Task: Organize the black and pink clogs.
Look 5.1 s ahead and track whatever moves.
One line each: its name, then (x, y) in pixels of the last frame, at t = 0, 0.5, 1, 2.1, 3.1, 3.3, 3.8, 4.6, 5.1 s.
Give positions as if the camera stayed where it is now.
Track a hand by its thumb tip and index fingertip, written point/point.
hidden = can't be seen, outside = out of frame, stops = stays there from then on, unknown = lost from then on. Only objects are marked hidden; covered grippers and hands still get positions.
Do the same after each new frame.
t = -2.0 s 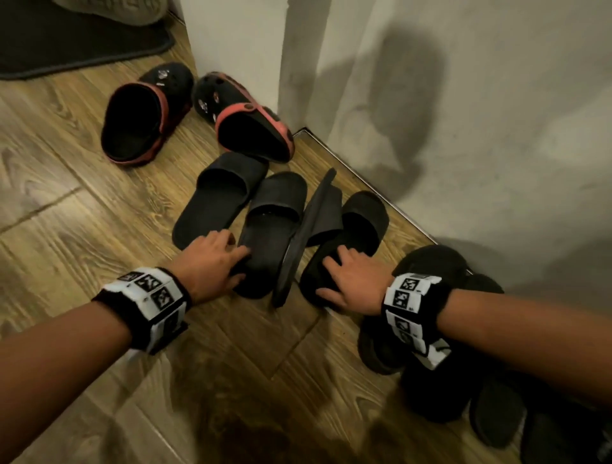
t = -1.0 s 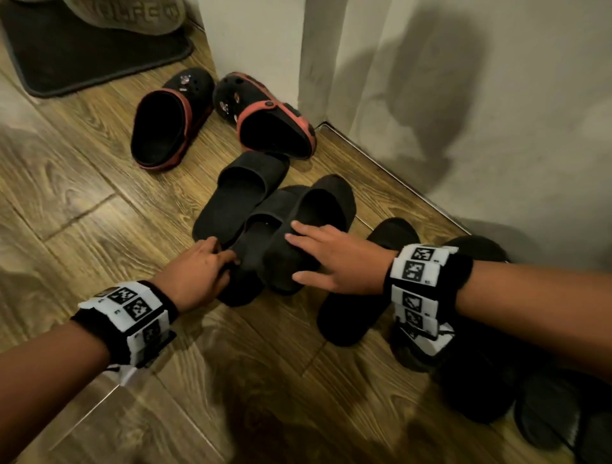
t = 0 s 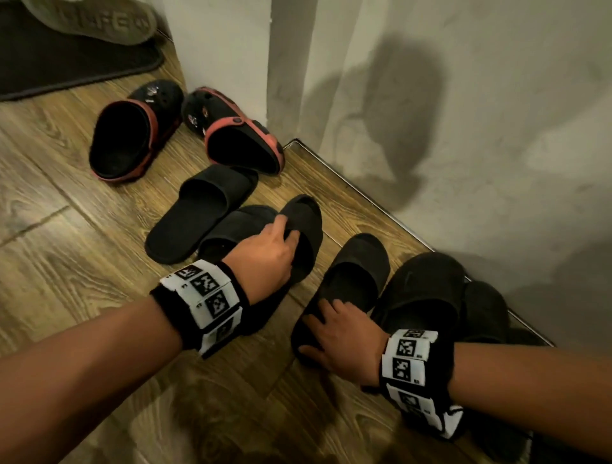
black slide sandal: (232, 239) (232, 239) (217, 266) (274, 245) (325, 243) (330, 237) (311, 228) stops
black slide sandal: (292, 251) (301, 271) (284, 291) (313, 285) (354, 262) stops
dark gray slide sandal: (342, 295) (354, 293) (358, 295) (381, 271) (441, 281) (435, 280) (369, 250) (212, 250) (230, 233)
left hand: (291, 265)/(296, 230) (289, 269)/(285, 247) (233, 312)/(224, 304) (298, 298)/(304, 256) (284, 283)/(286, 248) (290, 277)/(296, 244) (254, 253)/(261, 241) (152, 234)/(153, 230) (197, 254)/(188, 232)
right hand: (302, 348)/(311, 319) (313, 350)/(320, 325) (318, 341)/(323, 313) (395, 276)/(411, 261) (478, 284)/(482, 258) (470, 280)/(476, 255) (406, 250)/(411, 219) (237, 249)/(253, 231) (247, 257)/(250, 228)

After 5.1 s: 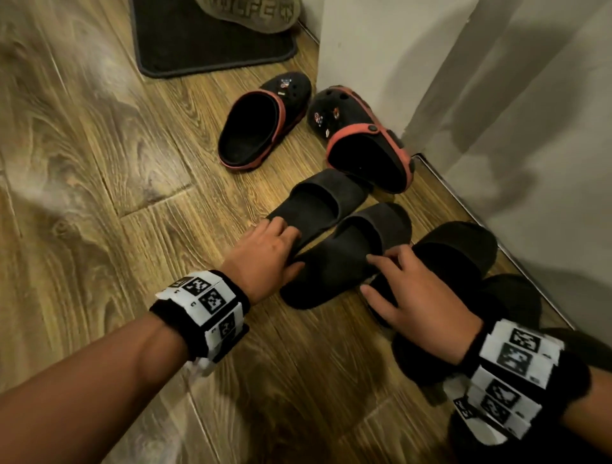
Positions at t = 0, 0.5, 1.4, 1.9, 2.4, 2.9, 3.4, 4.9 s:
black and pink clog: (361, 139) (361, 139) (357, 129) (261, 162) (281, 173) (294, 154) (305, 154) (301, 159)
left hand: (303, 265)/(296, 238) (319, 271)/(311, 233) (342, 150)/(330, 126) (252, 163)/(250, 154) (257, 179)/(263, 157) (279, 171)/(270, 162) (300, 179)/(296, 172) (286, 119)/(276, 140)
right hand: (361, 287)/(366, 252) (387, 323)/(382, 286) (426, 372)/(403, 318) (407, 361)/(385, 308) (432, 380)/(394, 315) (429, 381)/(394, 319) (449, 394)/(403, 325) (404, 380)/(382, 337)

